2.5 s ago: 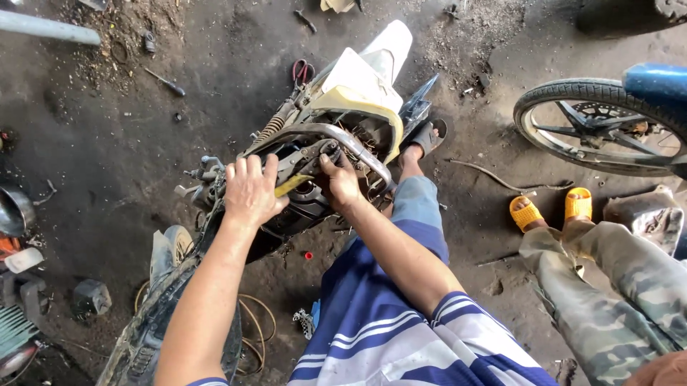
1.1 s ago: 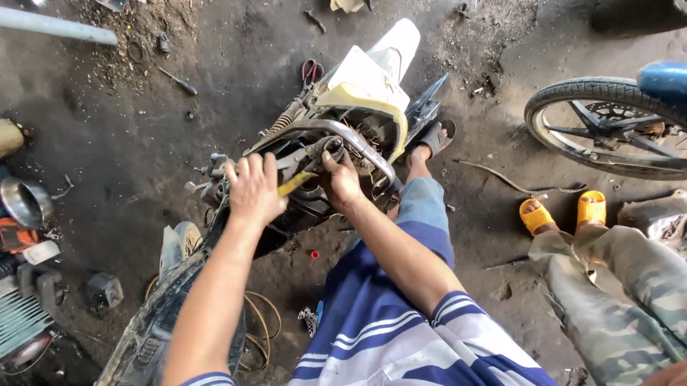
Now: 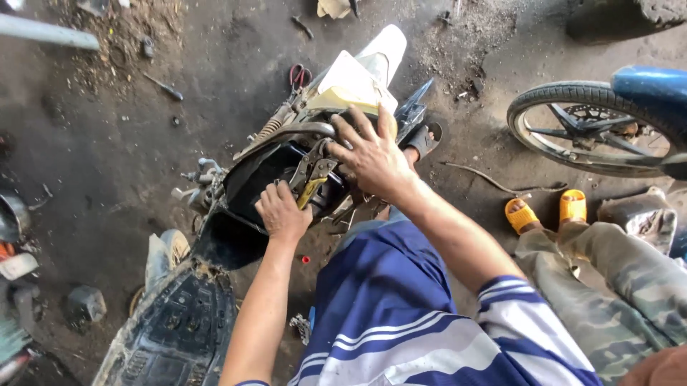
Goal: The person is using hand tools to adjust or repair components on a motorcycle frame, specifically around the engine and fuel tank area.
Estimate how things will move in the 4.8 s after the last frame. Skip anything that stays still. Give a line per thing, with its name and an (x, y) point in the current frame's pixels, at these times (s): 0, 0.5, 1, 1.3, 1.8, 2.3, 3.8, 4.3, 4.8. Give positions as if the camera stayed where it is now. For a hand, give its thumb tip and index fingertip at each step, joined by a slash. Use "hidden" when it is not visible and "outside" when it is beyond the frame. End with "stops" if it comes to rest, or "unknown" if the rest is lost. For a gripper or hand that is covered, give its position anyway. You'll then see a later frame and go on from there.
locking pliers with yellow handle: (311, 178) (291, 176) (280, 160) (281, 160) (328, 187) (285, 165) (282, 164) (321, 187) (282, 164)
left hand: (306, 208)/(284, 184) (285, 202)/(257, 163) (247, 183)/(251, 136) (245, 177)/(251, 140) (341, 222)/(304, 200) (257, 191)/(256, 147) (249, 187)/(251, 147) (331, 228)/(294, 202) (247, 182)/(252, 148)
right hand: (344, 171)/(329, 148) (315, 164)/(315, 159) (305, 162)/(309, 154) (303, 163)/(309, 156) (331, 159)/(332, 157) (311, 156)/(313, 153) (309, 154)/(311, 151) (320, 161)/(327, 154) (309, 151)/(310, 152)

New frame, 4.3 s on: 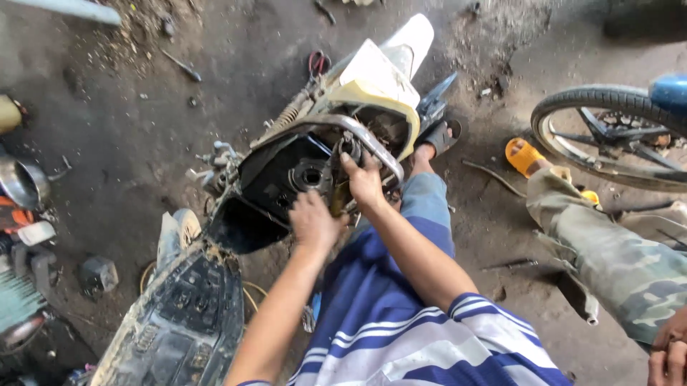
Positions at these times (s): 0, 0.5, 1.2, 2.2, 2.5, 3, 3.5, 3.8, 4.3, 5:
locking pliers with yellow handle: (339, 179) (302, 153) (306, 163) (305, 158) (310, 160) (312, 171) (331, 178) (329, 178) (311, 163) (304, 157)
left hand: (345, 222)/(311, 192) (266, 168)/(274, 134) (283, 191)/(277, 150) (277, 188)/(277, 143) (288, 189)/(283, 158) (300, 203)/(284, 161) (329, 208)/(302, 174) (333, 219)/(301, 182) (290, 193)/(285, 161) (278, 185)/(276, 147)
right hand: (341, 153)/(348, 146) (331, 142)/(332, 143) (331, 142)/(333, 144) (334, 145)/(335, 148) (334, 142)/(338, 141) (332, 149)/(336, 147) (335, 146)/(342, 143) (341, 149)/(349, 141) (332, 146)/(337, 146) (330, 145)/(331, 148)

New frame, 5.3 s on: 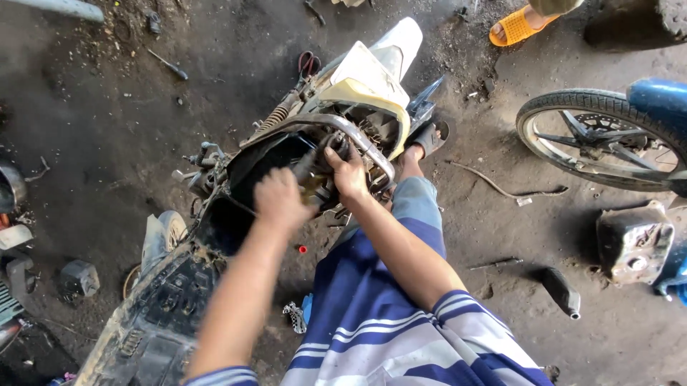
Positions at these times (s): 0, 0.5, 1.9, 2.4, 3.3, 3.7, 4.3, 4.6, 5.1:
locking pliers with yellow handle: (316, 176) (302, 170) (317, 181) (322, 182) (327, 195) (327, 187) (327, 188) (326, 189) (321, 185)
left hand: (314, 211)/(287, 175) (288, 202)/(270, 158) (290, 201)/(296, 156) (297, 209)/(305, 167) (318, 235)/(310, 172) (310, 218)/(316, 165) (305, 212)/(319, 165) (305, 212)/(320, 165) (294, 199)/(302, 168)
right hand: (325, 145)/(331, 141) (319, 146)/(323, 146) (339, 170)/(339, 170) (342, 167)/(344, 166) (341, 178)/(344, 174) (343, 171)/(344, 168) (342, 171)/(343, 168) (333, 170)/(327, 170) (336, 160)/(327, 162)

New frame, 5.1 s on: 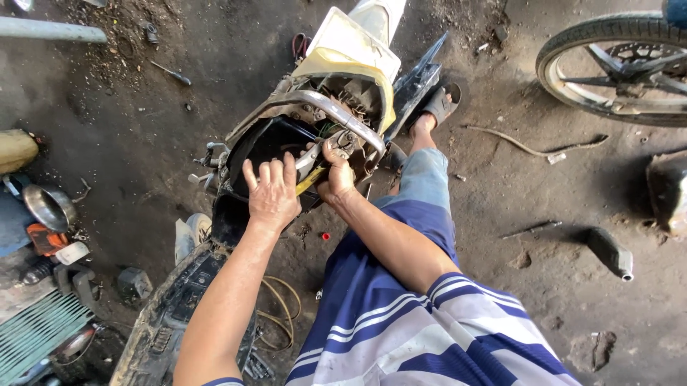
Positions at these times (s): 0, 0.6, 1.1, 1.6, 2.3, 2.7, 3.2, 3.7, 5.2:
left hand: (286, 185)/(288, 151) (290, 196)/(287, 143) (290, 192)/(290, 148) (290, 189)/(290, 149) (284, 191)/(287, 140) (283, 191)/(287, 141) (286, 191)/(290, 156) (276, 195)/(278, 152) (280, 196)/(283, 164)

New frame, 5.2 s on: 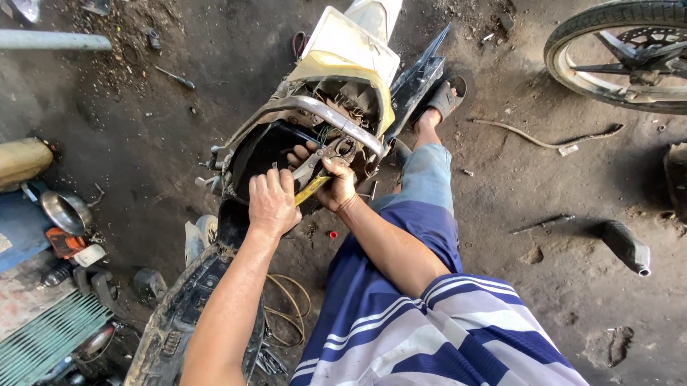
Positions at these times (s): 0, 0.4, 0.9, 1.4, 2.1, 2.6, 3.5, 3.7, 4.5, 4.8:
locking pliers with yellow handle: (313, 172) (314, 173) (314, 173) (314, 173) (311, 176) (333, 192) (321, 171) stops
left hand: (282, 202)/(284, 171) (283, 202)/(284, 173) (283, 196)/(265, 169) (282, 195)/(271, 177) (283, 206)/(278, 195) (313, 230)/(293, 187) (291, 208)/(290, 158) (289, 206)/(289, 158) (284, 203)/(276, 172) (285, 201)/(278, 177)
right hand: (324, 155)/(308, 141) (321, 154)/(310, 149) (321, 153)/(310, 150) (329, 155)/(310, 146) (303, 170)/(296, 167) (319, 206)/(318, 193) (305, 178)/(301, 173) (305, 182)/(299, 176) (312, 176)/(299, 158) (313, 180)/(296, 159)

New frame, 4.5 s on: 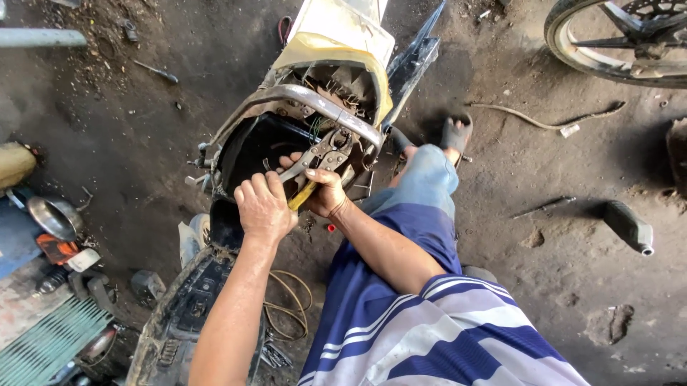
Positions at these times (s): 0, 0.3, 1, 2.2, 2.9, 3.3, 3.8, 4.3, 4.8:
locking pliers with yellow handle: (313, 170) (314, 170) (328, 177) (320, 173) (319, 173) (318, 172) (314, 171) stops
left hand: (279, 203)/(269, 170) (280, 201)/(270, 176) (326, 220)/(308, 202) (297, 220)/(287, 163) (298, 210)/(290, 161) (289, 206)/(278, 172) (283, 198)/(275, 168) (283, 203)/(276, 179) (284, 203)/(277, 177)
right hand: (307, 174)/(292, 154) (309, 177)/(289, 155) (318, 172)/(306, 166) (319, 160)/(307, 150) (319, 165)/(302, 148) (315, 165)/(300, 152) (312, 166)/(296, 147) (316, 163)/(301, 159) (317, 159)/(301, 159)

